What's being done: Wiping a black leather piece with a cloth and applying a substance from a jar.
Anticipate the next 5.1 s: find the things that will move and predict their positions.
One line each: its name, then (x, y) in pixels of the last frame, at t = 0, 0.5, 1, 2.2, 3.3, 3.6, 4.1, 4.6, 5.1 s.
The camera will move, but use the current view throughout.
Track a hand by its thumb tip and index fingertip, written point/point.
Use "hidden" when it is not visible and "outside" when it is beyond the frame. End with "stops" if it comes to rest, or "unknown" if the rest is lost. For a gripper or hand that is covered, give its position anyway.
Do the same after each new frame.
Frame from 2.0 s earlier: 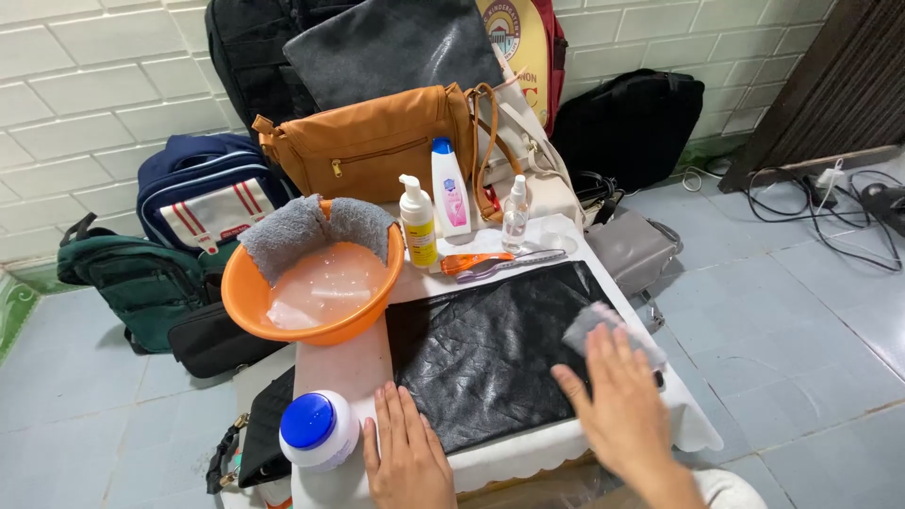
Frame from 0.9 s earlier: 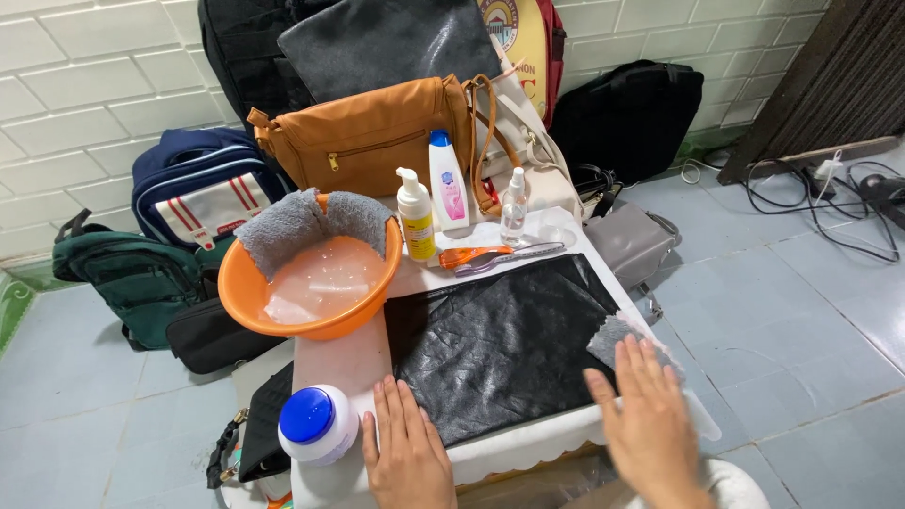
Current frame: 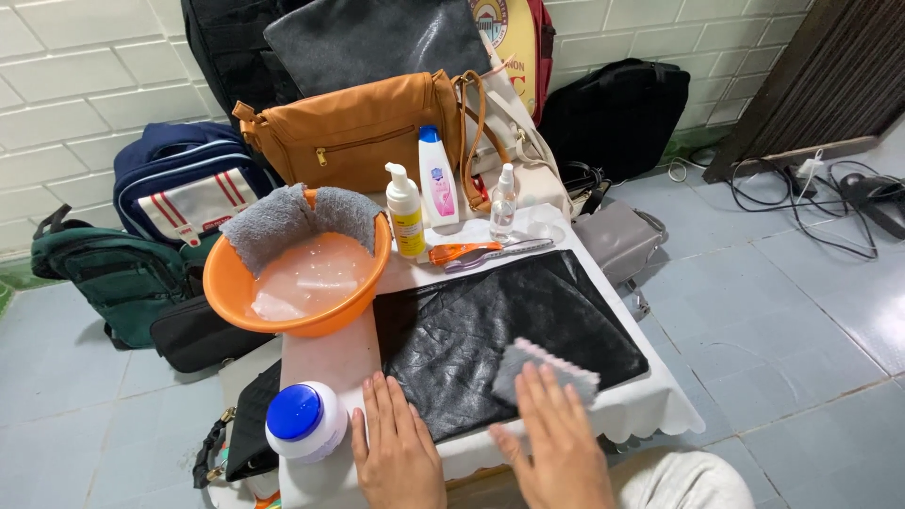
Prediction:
small grey cloth with pink edging: (544, 376) (553, 362) (590, 307) (530, 343) (467, 372) (558, 323) (446, 360) (440, 335) (421, 309)
right hand: (501, 431)/(523, 378) (504, 412)/(528, 365) (565, 336)/(590, 307) (503, 384)/(512, 341) (427, 441)/(447, 373) (535, 353)/(531, 321) (422, 418)/(425, 366) (401, 402)/(419, 339) (386, 356)/(406, 319)

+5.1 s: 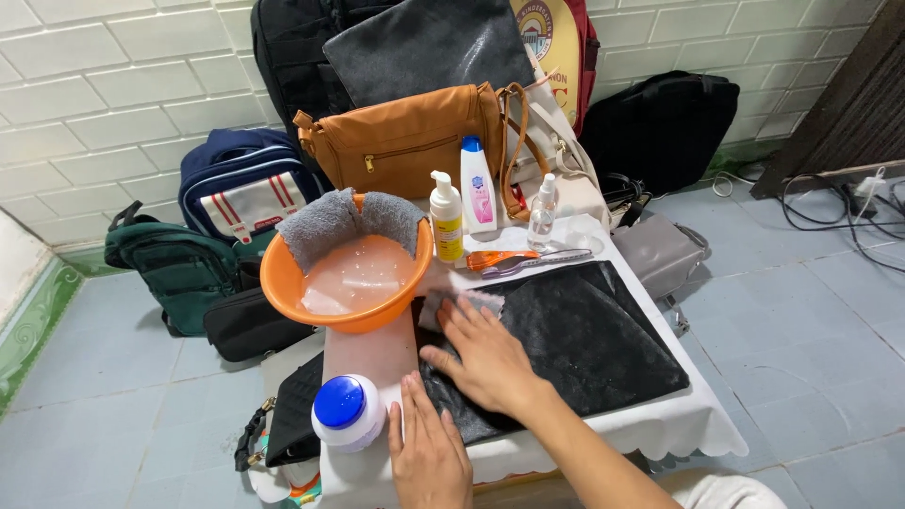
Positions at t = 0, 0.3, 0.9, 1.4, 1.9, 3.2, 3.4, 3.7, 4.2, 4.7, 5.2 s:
small grey cloth with pink edging: (461, 310) (457, 362) (468, 401) (583, 354) (647, 351) (535, 318) (456, 356) (453, 322) (623, 360) (526, 404) (596, 295)
left hand: (448, 420)/(413, 384) (446, 422)/(412, 385) (451, 446)/(412, 410) (451, 449)/(422, 405) (447, 451)/(421, 408) (451, 450)/(415, 407) (452, 448)/(406, 411) (451, 446)/(403, 410) (450, 449)/(421, 404) (453, 451)/(428, 406) (457, 452)/(419, 409)
right hand: (427, 352)/(445, 319) (439, 403)/(435, 366) (454, 468)/(450, 419) (540, 398)/(561, 355) (633, 381)/(641, 352) (494, 363)/(501, 321) (433, 401)/(437, 362) (426, 364)/(434, 349) (624, 396)/(607, 368) (485, 475)/(503, 418) (567, 322)/(584, 296)

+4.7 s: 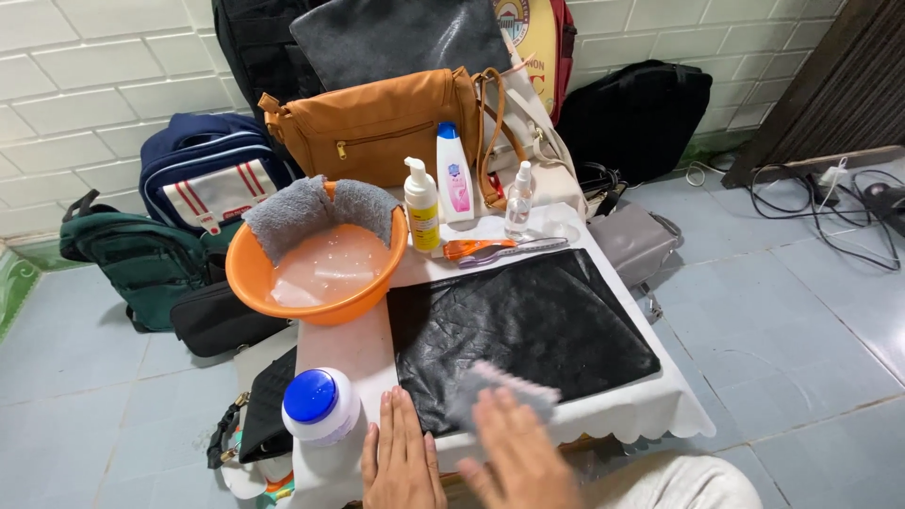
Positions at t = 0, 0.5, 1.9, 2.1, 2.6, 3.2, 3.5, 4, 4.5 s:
small grey cloth with pink edging: (502, 394) (571, 284) (449, 396) (468, 306) (474, 405) (585, 287) (601, 365) (554, 371) (421, 358)
left hand: (429, 444)/(403, 400) (433, 445)/(393, 403) (453, 449)/(389, 408) (447, 446)/(394, 403) (450, 452)/(402, 404) (448, 450)/(406, 404) (446, 448)/(402, 403) (440, 454)/(400, 404) (440, 459)/(391, 412)
right hand: (461, 467)/(478, 409) (542, 312)/(560, 284) (435, 452)/(434, 407) (440, 343)/(453, 309) (463, 475)/(457, 419) (556, 321)/(578, 289) (578, 415)/(584, 370) (508, 430)/(535, 376) (400, 403)/(401, 362)

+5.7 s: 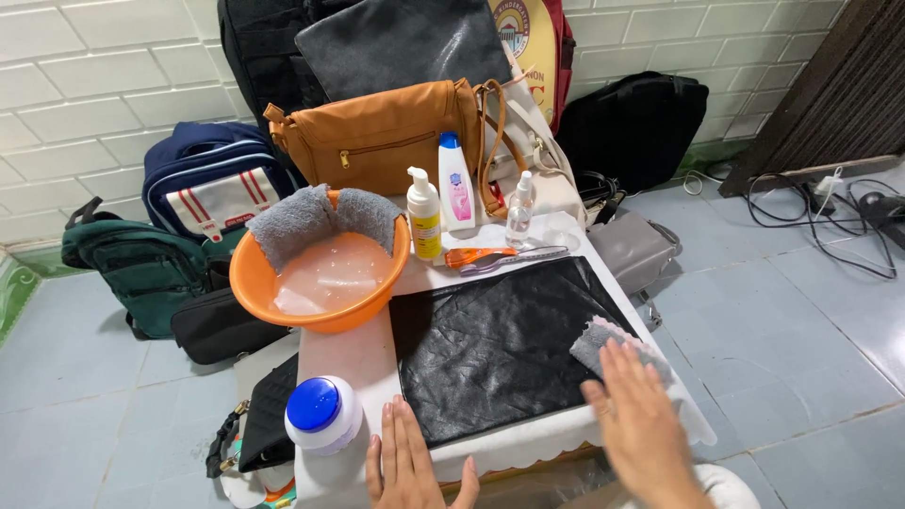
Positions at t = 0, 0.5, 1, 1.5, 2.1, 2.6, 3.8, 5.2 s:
small grey cloth with pink edging: (614, 352) (599, 302) (557, 322) (502, 297) (425, 318) (460, 418) (626, 243) (624, 349)
flat black leather piece: (515, 349) (515, 349) (515, 349) (515, 349) (515, 349) (515, 349) (577, 257) (517, 343)
left hand: (468, 467)/(406, 410) (472, 461)/(408, 411) (473, 461)/(409, 412) (473, 462)/(411, 414) (477, 461)/(405, 417) (439, 452)/(405, 414) (567, 458)/(493, 395) (426, 440)/(408, 418)
right hand: (594, 383)/(603, 345) (577, 332)/(601, 302) (514, 371)/(542, 321) (474, 332)/(490, 299) (386, 362)/(401, 323) (459, 485)/(440, 436) (620, 229)/(615, 219) (640, 381)/(618, 342)

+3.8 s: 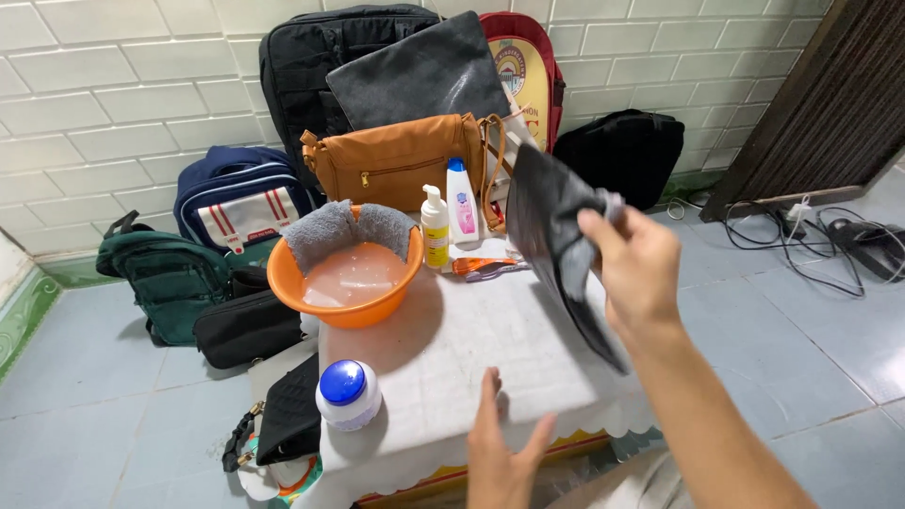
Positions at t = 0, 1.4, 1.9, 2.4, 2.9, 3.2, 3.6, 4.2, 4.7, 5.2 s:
small grey cloth with pink edging: (594, 233) (605, 338) (502, 381) (509, 372) (597, 325) (496, 375) (594, 318) (521, 332) (463, 381) (433, 301)
flat black leather piece: (557, 247) (513, 337) (514, 337) (515, 338) (511, 338) (508, 336) (504, 339) (510, 339) stops
left hand: (554, 423)/(491, 373) (433, 418)/(417, 399) (433, 416)/(426, 407) (434, 417)/(430, 407) (428, 419)/(425, 408) (427, 416)/(425, 404) (426, 421)/(422, 409) (429, 421)/(424, 408) (429, 426)/(422, 417) (430, 430)/(427, 424)
right hand: (588, 222)/(585, 215) (619, 365)/(600, 331) (497, 425)/(475, 390) (489, 409)/(483, 369) (579, 340)/(579, 314) (479, 415)/(472, 371) (581, 336)/(580, 311) (515, 361)/(498, 334) (449, 424)/(434, 393) (417, 333)/(409, 309)

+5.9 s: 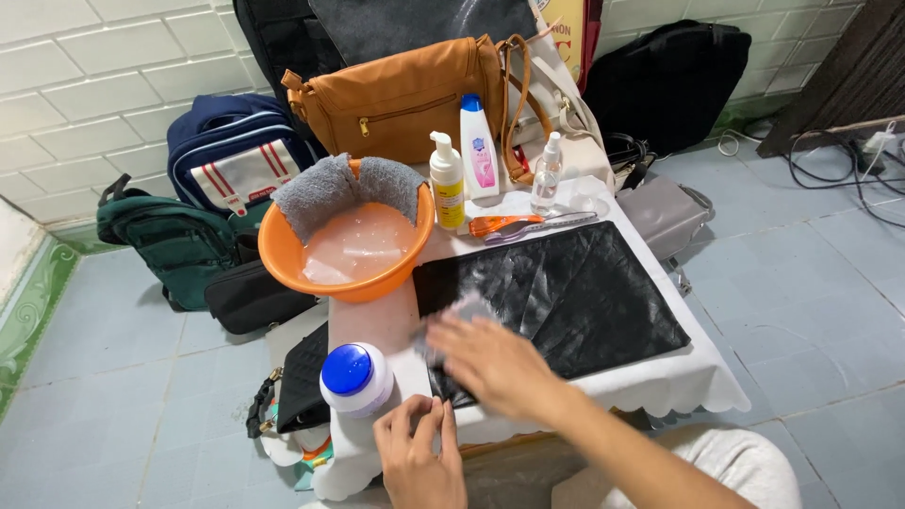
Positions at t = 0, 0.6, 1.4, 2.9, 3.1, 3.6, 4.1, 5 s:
small grey cloth with pink edging: (452, 325) (480, 379) (597, 354) (601, 303) (597, 308) (556, 315) (516, 323) (462, 360)
left hand: (447, 415)/(447, 412) (448, 435)/(449, 411) (447, 423)/(445, 416) (467, 443)/(459, 403) (470, 443)/(459, 404) (474, 438)/(461, 403) (475, 440)/(460, 403) (473, 457)/(458, 413)
right hand: (448, 363)/(429, 335) (474, 428)/(450, 397) (579, 389)/(569, 350) (566, 332)/(576, 299) (547, 321)/(573, 296) (530, 343)/(531, 311) (471, 356)/(486, 315) (450, 401)/(436, 374)

